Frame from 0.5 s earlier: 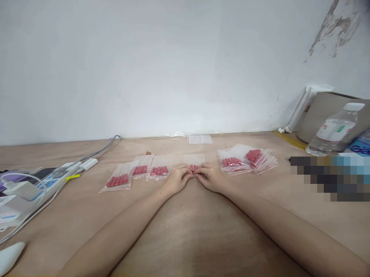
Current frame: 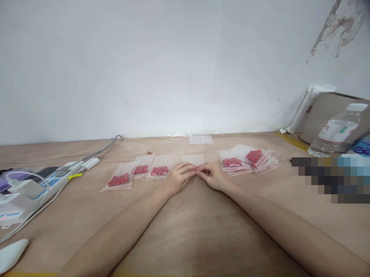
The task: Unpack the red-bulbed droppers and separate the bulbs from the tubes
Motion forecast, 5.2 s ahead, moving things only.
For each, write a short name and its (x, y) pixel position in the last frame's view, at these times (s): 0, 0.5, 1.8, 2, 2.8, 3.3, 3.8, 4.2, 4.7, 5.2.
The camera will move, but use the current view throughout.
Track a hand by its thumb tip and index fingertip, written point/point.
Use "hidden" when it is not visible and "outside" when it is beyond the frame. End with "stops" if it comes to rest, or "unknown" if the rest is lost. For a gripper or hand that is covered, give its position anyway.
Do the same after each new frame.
clear zip bag: (194, 163) (194, 164) (196, 173) (196, 173) (196, 173) (193, 171) (193, 171) (193, 171) (193, 173) (193, 175)
bunch of red-bulbed droppers: hidden hidden (197, 170) (198, 170) (212, 164) (225, 148) (215, 165) (215, 165) (215, 160) (215, 160)
left hand: (194, 175)/(199, 174) (196, 177)/(198, 179) (192, 179)/(192, 173) (192, 180)/(192, 173) (190, 177)/(190, 171) (186, 176)/(187, 170) (187, 176)/(187, 171) (187, 176)/(187, 170) (188, 177)/(190, 171) (189, 180)/(190, 164)
right hand: (198, 172)/(197, 174) (201, 167)/(200, 169) (204, 177)/(199, 167) (203, 176)/(200, 168) (214, 163)/(214, 161) (224, 150)/(224, 148) (212, 172)/(212, 169) (215, 168)/(214, 168) (202, 177)/(200, 174) (204, 177)/(202, 178)

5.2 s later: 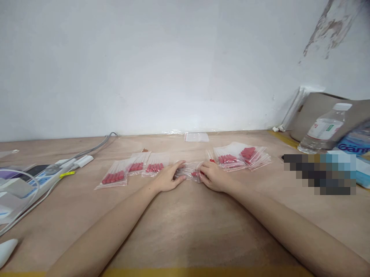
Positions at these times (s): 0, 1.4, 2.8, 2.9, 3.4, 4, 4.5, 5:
clear zip bag: (188, 172) (186, 166) (150, 158) stops
clear zip bag: (156, 164) (156, 164) (162, 163) (168, 163) (184, 165) stops
bunch of red-bulbed droppers: (194, 174) (209, 163) (207, 162) (207, 163) hidden hidden hidden hidden
left hand: (185, 177)/(186, 161) (178, 166)/(176, 161) (164, 177)/(169, 173) (168, 177)/(174, 174) (190, 179)/(191, 174) (190, 174)/(191, 174) (191, 175)/(189, 177) (188, 171)/(187, 174)
right hand: (200, 174)/(198, 175) (211, 161)/(212, 163) (204, 165)/(205, 165) (205, 166)/(205, 164) (200, 171)/(200, 172) (197, 171)/(197, 171) (196, 173)/(192, 173) (192, 172)/(188, 173)

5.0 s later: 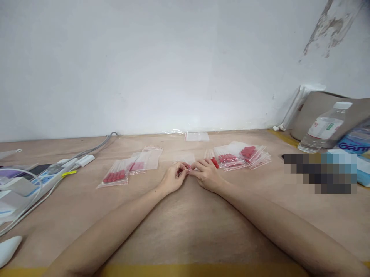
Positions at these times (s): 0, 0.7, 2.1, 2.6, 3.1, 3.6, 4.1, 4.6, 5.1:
clear zip bag: (184, 162) (188, 177) (186, 170) (185, 171) (185, 172) (185, 171) (184, 171) (188, 171) (182, 171)
bunch of red-bulbed droppers: hidden (189, 175) (219, 146) (209, 159) (209, 159) (209, 159) (209, 159) hidden hidden
bunch of red-bulbed droppers: hidden hidden (187, 173) (187, 173) (187, 174) (187, 174) (189, 171) (205, 162) (217, 153)
left hand: (188, 170)/(187, 173) (182, 181)/(186, 168) (181, 177)/(182, 169) (181, 176)/(182, 169) (182, 177)/(184, 167) (183, 175)/(185, 168) (183, 176)/(184, 166) (181, 178)/(186, 168) (172, 165)/(172, 164)
right hand: (193, 171)/(188, 172) (201, 172)/(197, 171) (224, 144)/(221, 141) (209, 161)/(205, 159) (198, 173)/(196, 172) (194, 180)/(192, 173) (191, 176)/(191, 174) (206, 161)/(207, 159) (218, 156)/(214, 149)

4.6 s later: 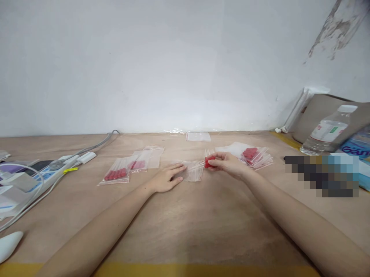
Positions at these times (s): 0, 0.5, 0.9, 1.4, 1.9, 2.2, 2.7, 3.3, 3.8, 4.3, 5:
clear zip bag: (190, 171) (184, 170) (182, 169) (150, 154) stops
clear zip bag: (117, 171) (117, 171) (117, 171) (120, 171) (108, 152) (177, 163) (187, 167) (187, 165) (186, 164) (189, 176) (188, 177)
bunch of red-bulbed droppers: (207, 162) (219, 153) (216, 159) hidden hidden hidden hidden hidden hidden hidden hidden
left hand: (182, 178)/(187, 167) (173, 164)/(173, 163) (170, 164)/(168, 165) (136, 155)/(128, 154) (115, 150)/(106, 150) (177, 157)/(171, 151) (188, 167)/(187, 158) (192, 176)/(192, 178) (191, 171)/(190, 174) (186, 171)/(191, 165) (185, 184)/(188, 172)
right hand: (208, 161)/(209, 159) (219, 156)/(215, 150) (213, 160)/(214, 156) (209, 164)/(210, 161) (209, 165)/(207, 163) (200, 180)/(195, 167) (199, 174)/(199, 176) (198, 175)/(196, 177) (193, 175)/(193, 177) (202, 185)/(201, 188) (196, 180)/(196, 173)

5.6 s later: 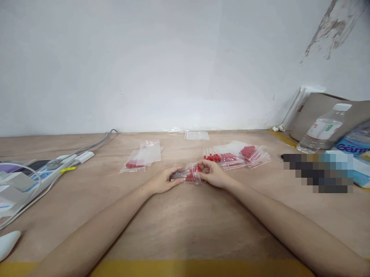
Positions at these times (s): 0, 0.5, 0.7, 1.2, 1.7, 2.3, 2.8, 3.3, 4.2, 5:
clear zip bag: (187, 175) (188, 173) (187, 173) (183, 169) (183, 173) (182, 175) (183, 176) (184, 173) (178, 177) (138, 154)
bunch of red-bulbed droppers: (195, 169) (219, 146) (212, 147) (199, 159) (197, 157) (197, 157) (197, 157) hidden hidden hidden
bunch of red-bulbed droppers: (187, 178) (190, 175) (189, 175) (185, 172) (186, 175) (186, 176) (195, 174) (201, 161) (199, 158) hidden
left hand: (183, 180)/(186, 168) (183, 180)/(186, 168) (183, 179)/(185, 168) (180, 176)/(182, 165) (180, 177)/(183, 168) (180, 181)/(184, 168) (181, 183)/(184, 167) (180, 181)/(185, 165) (181, 174)/(181, 167) (144, 147)/(140, 145)
right hand: (194, 176)/(195, 168) (221, 142)/(221, 140) (216, 146)/(211, 143) (198, 164)/(195, 162) (194, 173)/(192, 169) (186, 178)/(186, 176) (195, 184)/(194, 177) (202, 166)/(198, 161) (195, 162)/(195, 159) (189, 162)/(191, 163)

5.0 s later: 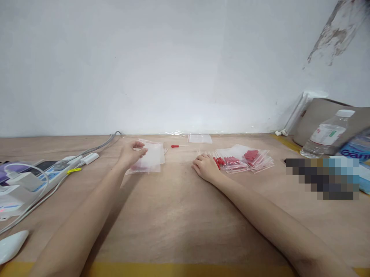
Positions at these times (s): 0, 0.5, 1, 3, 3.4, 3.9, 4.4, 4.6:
clear zip bag: (135, 166) (135, 166) (135, 166) (138, 165) (145, 146) (185, 172) (183, 169) (182, 170)
single red-bulbed dropper: (175, 146) (175, 146) (186, 133) hidden hidden hidden hidden hidden
left hand: (148, 149)/(145, 147) (173, 146)/(174, 146) (189, 142)/(187, 138) (137, 158)/(132, 159) (136, 138)/(136, 136) (179, 172)/(178, 165) (188, 178)/(190, 180) (188, 181)/(188, 181)
right hand: (193, 165)/(194, 166) (199, 172)/(197, 172) (207, 174)/(203, 173) (147, 185)/(150, 168) (163, 174)/(167, 155) (195, 177)/(190, 178) (194, 177)/(190, 174) (194, 177)/(190, 178)

